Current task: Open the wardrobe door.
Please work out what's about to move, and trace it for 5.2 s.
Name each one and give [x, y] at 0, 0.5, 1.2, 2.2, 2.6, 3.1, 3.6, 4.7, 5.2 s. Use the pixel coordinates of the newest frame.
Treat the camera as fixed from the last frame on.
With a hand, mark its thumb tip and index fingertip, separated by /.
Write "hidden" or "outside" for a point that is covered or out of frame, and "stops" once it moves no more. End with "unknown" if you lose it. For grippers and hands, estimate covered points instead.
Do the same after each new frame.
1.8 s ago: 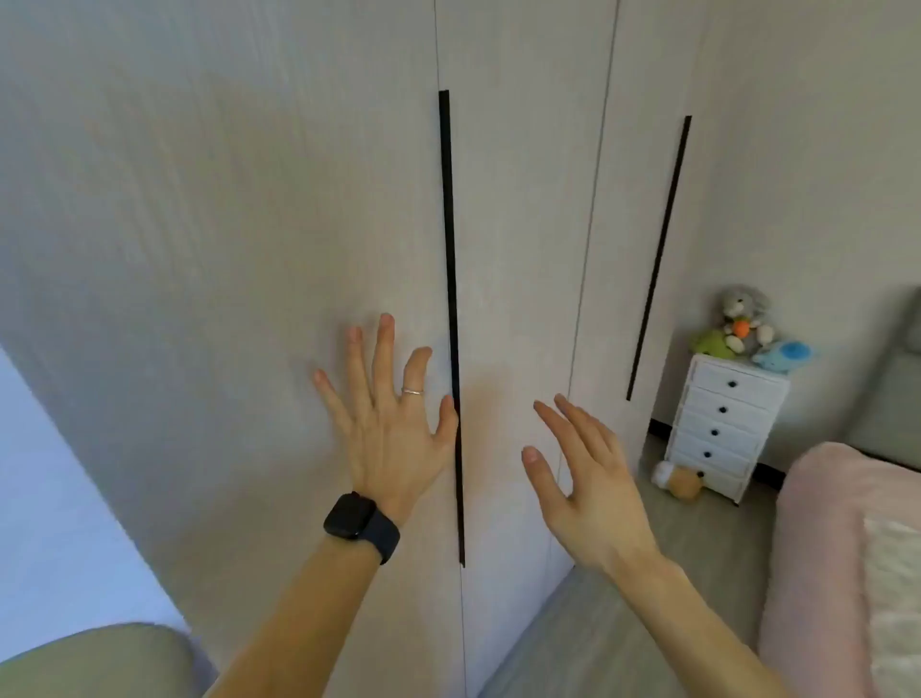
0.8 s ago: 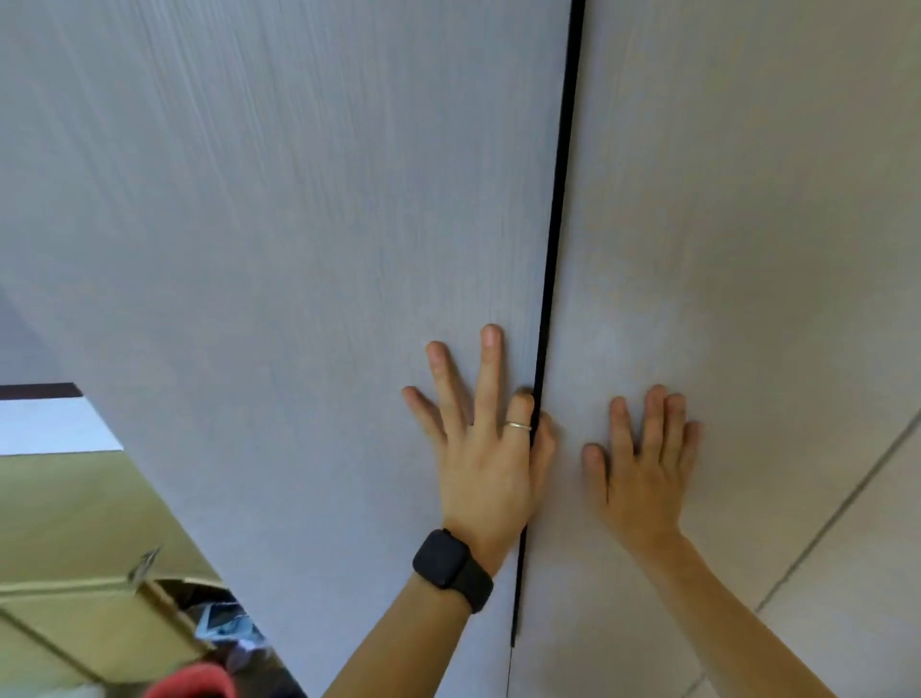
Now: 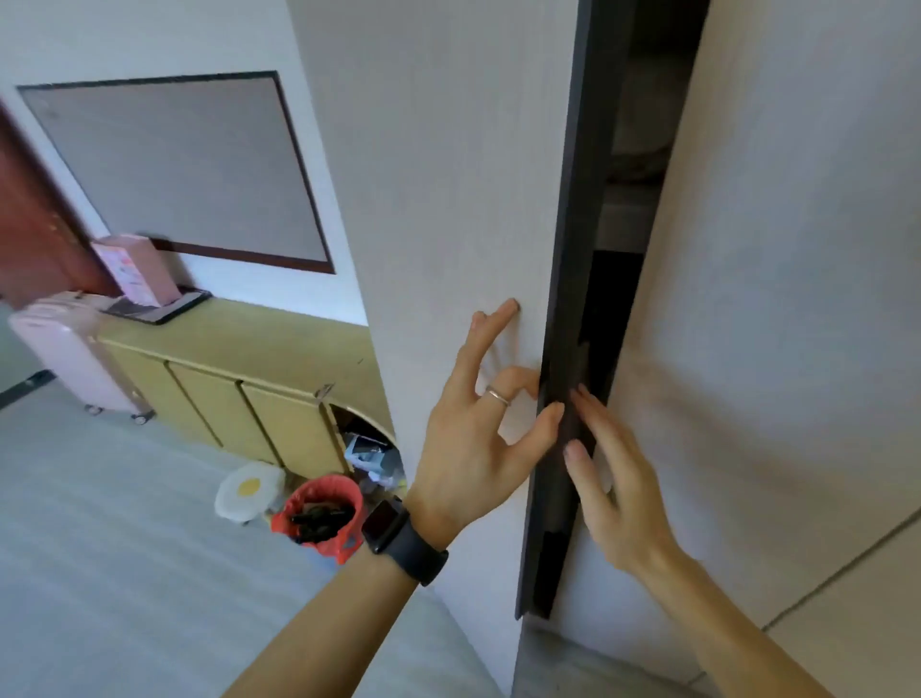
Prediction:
wardrobe door with black handle: [460, 273] [319, 353] [273, 288] [311, 186] stops
plain wardrobe door: [777, 331] [777, 331] hidden outside outside [901, 185] outside outside outside
left hand: [554, 405]/[541, 387] [262, 495]/[221, 441] [108, 447]/[37, 407] [680, 234]/[659, 205] [678, 218]/[670, 212] [690, 279]/[686, 268] [805, 444]/[881, 405] outside [715, 394]/[750, 359]
right hand: [570, 442]/[571, 390] [295, 557]/[316, 461] [160, 557]/[173, 453] [761, 229]/[803, 162] [733, 253]/[795, 177] [703, 328]/[791, 265] [782, 542]/[884, 501] outside [777, 455]/[800, 415]

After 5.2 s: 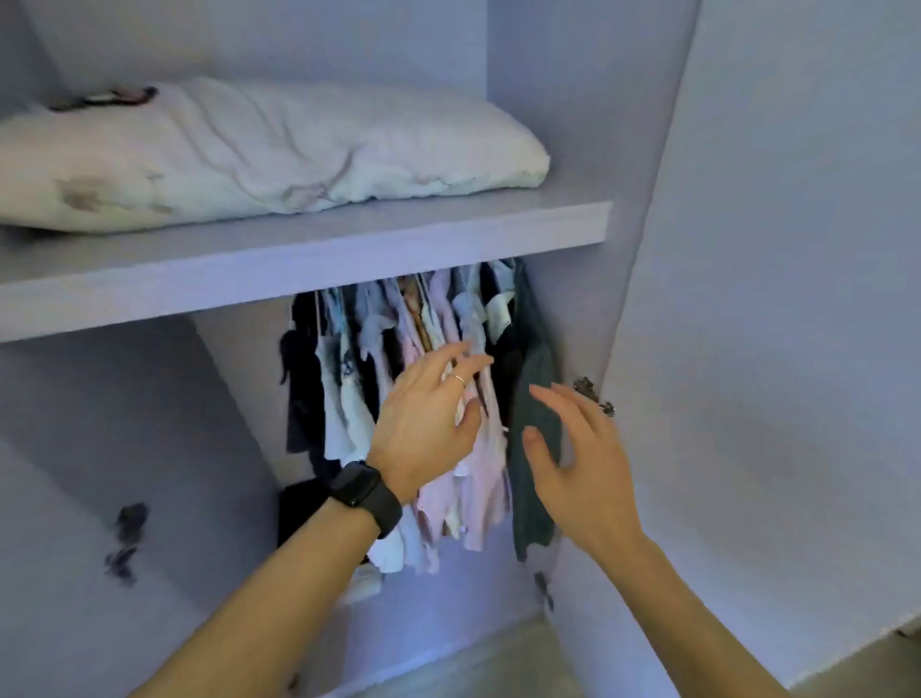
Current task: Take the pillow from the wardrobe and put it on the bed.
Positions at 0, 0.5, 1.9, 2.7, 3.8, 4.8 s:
pink pillow with bow patch: [273, 155] [273, 155] [403, 234] [332, 264] [611, 589] outside
left hand: [471, 399]/[482, 357] [239, 164]/[235, 103] [266, 193]/[154, 221] [255, 245]/[161, 199] [527, 582]/[482, 510] outside
right hand: [530, 432]/[531, 391] [379, 165]/[383, 116] [367, 404]/[358, 351] [358, 134]/[418, 92] [683, 690]/[789, 680] unknown

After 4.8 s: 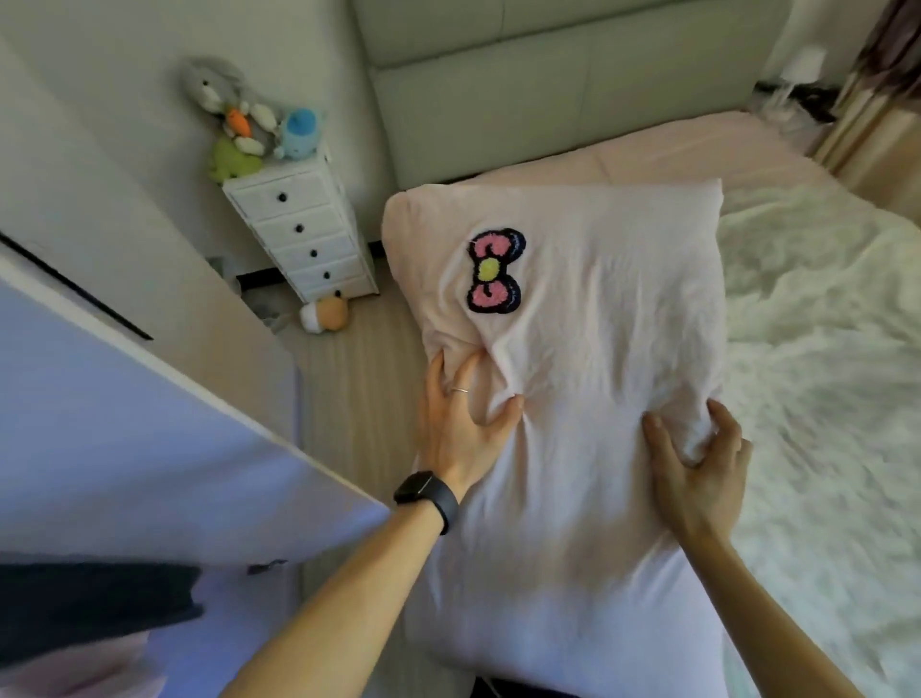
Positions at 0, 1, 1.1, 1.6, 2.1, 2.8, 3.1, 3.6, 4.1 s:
pink pillow with bow patch: [568, 425] [640, 351] [644, 374] [658, 408] [676, 400] [581, 191] [533, 141] [507, 154] [505, 165]
left hand: [521, 397]/[485, 348] [646, 269]/[633, 244] [651, 286]/[633, 260] [618, 370]/[611, 353] [649, 362]/[635, 324] [576, 152]/[572, 144] [522, 103]/[517, 99] [502, 137]/[497, 127] [466, 174]/[445, 173]
right hand: [654, 418]/[710, 403] [730, 343]/[808, 366] [719, 383]/[812, 428] [665, 472]/[698, 515] [717, 432]/[749, 480] [615, 207]/[638, 221] [562, 144]/[583, 151] [517, 182]/[540, 194] [492, 191]/[512, 176]

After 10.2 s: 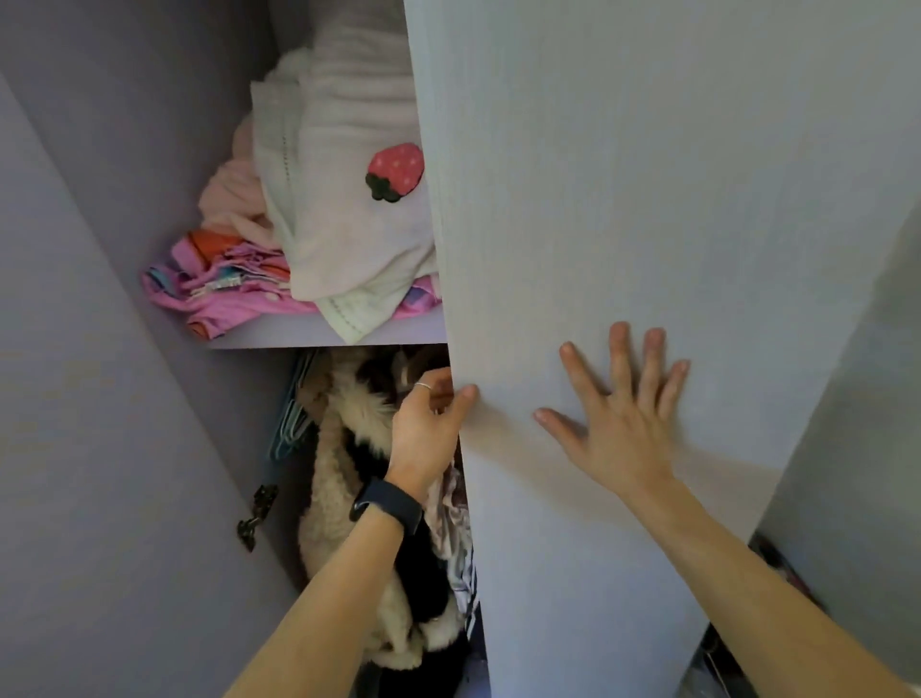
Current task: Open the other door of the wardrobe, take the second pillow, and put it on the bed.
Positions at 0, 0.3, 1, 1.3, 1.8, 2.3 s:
plain wardrobe door: [633, 302] [623, 307] outside outside outside outside
left hand: [470, 387]/[464, 377] [474, 395]/[464, 390] outside outside outside [638, 596]/[664, 543]
right hand: [542, 408]/[573, 343] [543, 416]/[580, 354] outside outside outside outside/[705, 676]

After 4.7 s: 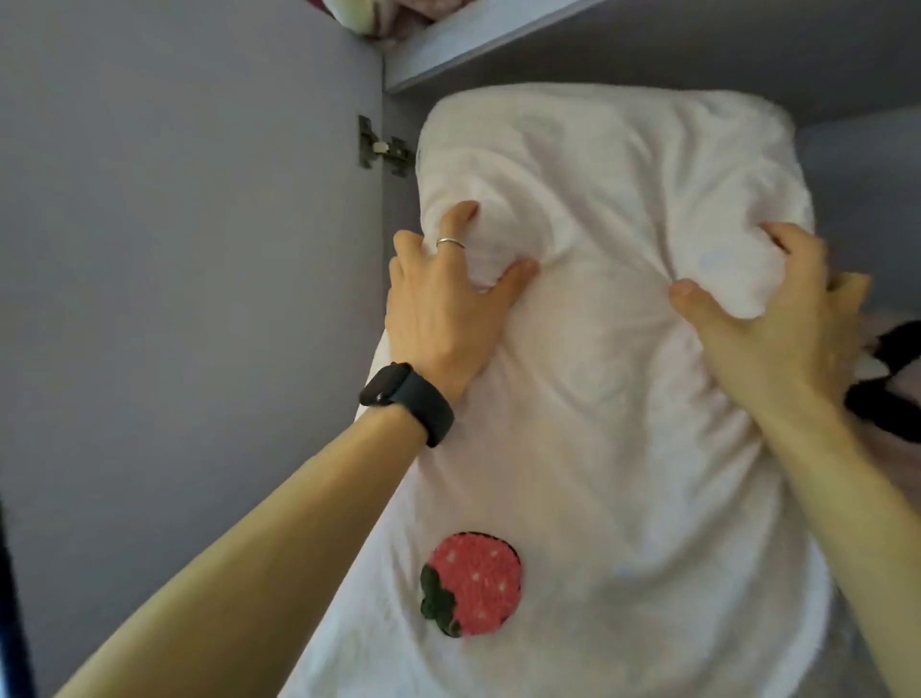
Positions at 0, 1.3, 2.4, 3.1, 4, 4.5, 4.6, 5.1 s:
pink pillow with strawberry patch: [604, 403] hidden outside outside outside outside outside outside
right hand: [679, 286]/[766, 230] outside outside outside outside outside outside outside

